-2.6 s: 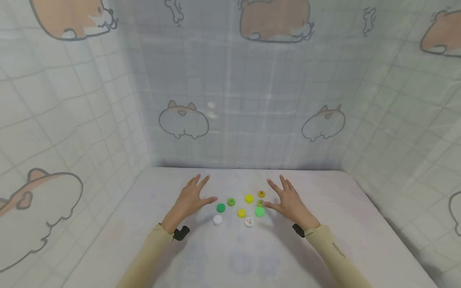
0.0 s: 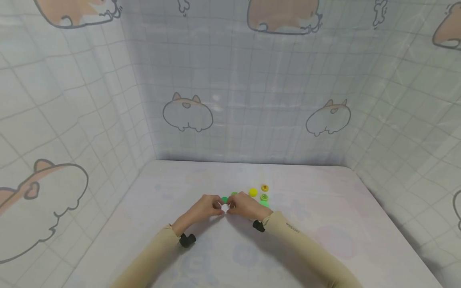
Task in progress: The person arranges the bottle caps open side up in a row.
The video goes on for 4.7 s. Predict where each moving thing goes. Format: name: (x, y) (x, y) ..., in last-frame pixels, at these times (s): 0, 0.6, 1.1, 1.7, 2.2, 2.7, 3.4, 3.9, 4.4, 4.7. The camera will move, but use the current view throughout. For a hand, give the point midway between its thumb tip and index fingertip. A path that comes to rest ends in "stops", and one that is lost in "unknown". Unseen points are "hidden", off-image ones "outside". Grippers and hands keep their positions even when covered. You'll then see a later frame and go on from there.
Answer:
plain white bottle cap: (225, 208) (227, 196) (228, 191) (224, 197) (220, 203) (220, 226) (223, 238) stops
left hand: (218, 212) (219, 200) (219, 195) (217, 202) (213, 209) (211, 231) (215, 243) (216, 244) (216, 224) (215, 212)
right hand: (220, 211) (222, 198) (222, 195) (218, 201) (215, 207) (215, 230) (218, 242) (218, 243) (226, 220) (227, 207)

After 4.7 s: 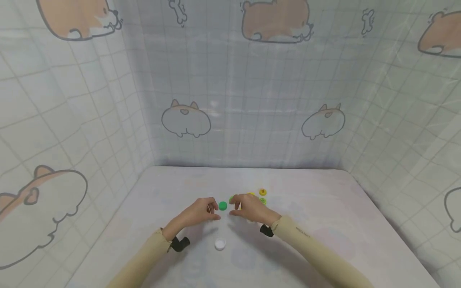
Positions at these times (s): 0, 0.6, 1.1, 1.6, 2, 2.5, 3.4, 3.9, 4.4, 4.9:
dark green bottle cap: (223, 206) (223, 206) (222, 206) (223, 205) (225, 201) (229, 200) (232, 207) (233, 220) (236, 236) (235, 240)
left hand: (212, 216) (213, 205) (214, 209) (215, 208) (218, 204) (220, 203) (226, 207) (225, 225) (226, 241) (228, 245)
right hand: (224, 210) (216, 205) (216, 208) (218, 207) (220, 203) (223, 203) (225, 211) (228, 226) (229, 240) (228, 244)

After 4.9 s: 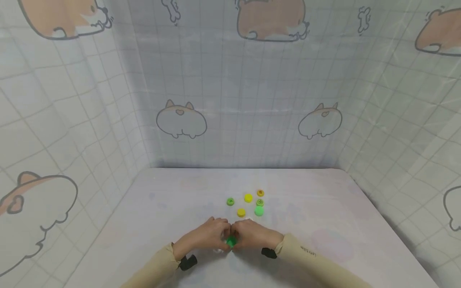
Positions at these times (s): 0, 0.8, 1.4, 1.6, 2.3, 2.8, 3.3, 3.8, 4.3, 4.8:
left hand: (224, 247) (220, 223) (220, 202) (221, 197) (223, 203) (222, 204) (224, 203) (227, 201) (227, 206) (227, 198)
right hand: (224, 246) (226, 220) (230, 202) (227, 199) (223, 204) (223, 204) (225, 203) (228, 200) (229, 204) (228, 199)

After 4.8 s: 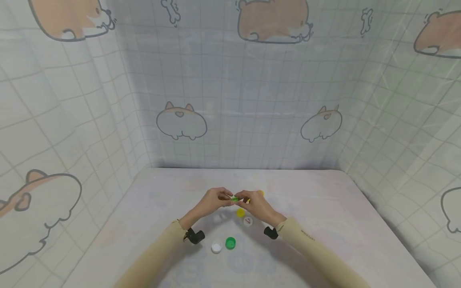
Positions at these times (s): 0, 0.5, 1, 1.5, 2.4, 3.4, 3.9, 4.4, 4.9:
lime green printed bottle cap: (235, 199) (235, 204) (240, 213) (243, 238) (240, 245) stops
left hand: (227, 201) (229, 207) (234, 218) (237, 243) (234, 251) (235, 206) (236, 211) (233, 216) (233, 212)
right hand: (228, 202) (229, 207) (236, 218) (240, 241) (235, 250) (239, 205) (236, 211) (235, 216) (235, 211)

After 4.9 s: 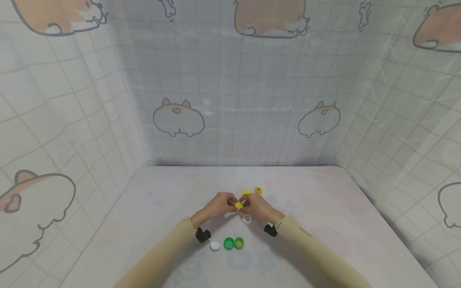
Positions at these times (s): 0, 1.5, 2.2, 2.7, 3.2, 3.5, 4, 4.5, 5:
yellow bottle cap: (239, 205) (239, 199) (244, 207) (250, 230) (249, 242) stops
left hand: (231, 209) (232, 202) (238, 212) (244, 235) (243, 247) (242, 247) (243, 245) (240, 215) (237, 212)
right hand: (233, 209) (233, 202) (240, 211) (247, 233) (244, 245) (242, 245) (242, 245) (245, 215) (245, 210)

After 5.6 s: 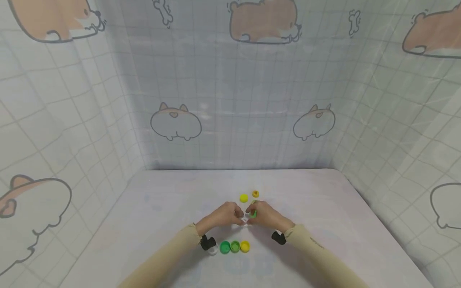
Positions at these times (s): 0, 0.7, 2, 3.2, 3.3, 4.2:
white printed bottle cap: (244, 221) (244, 221) (242, 208) (254, 231) (255, 236) (253, 243)
left hand: (238, 223) (237, 226) (234, 210) (249, 235) (251, 241) (249, 248)
right hand: (241, 221) (239, 226) (236, 211) (252, 235) (253, 240) (250, 247)

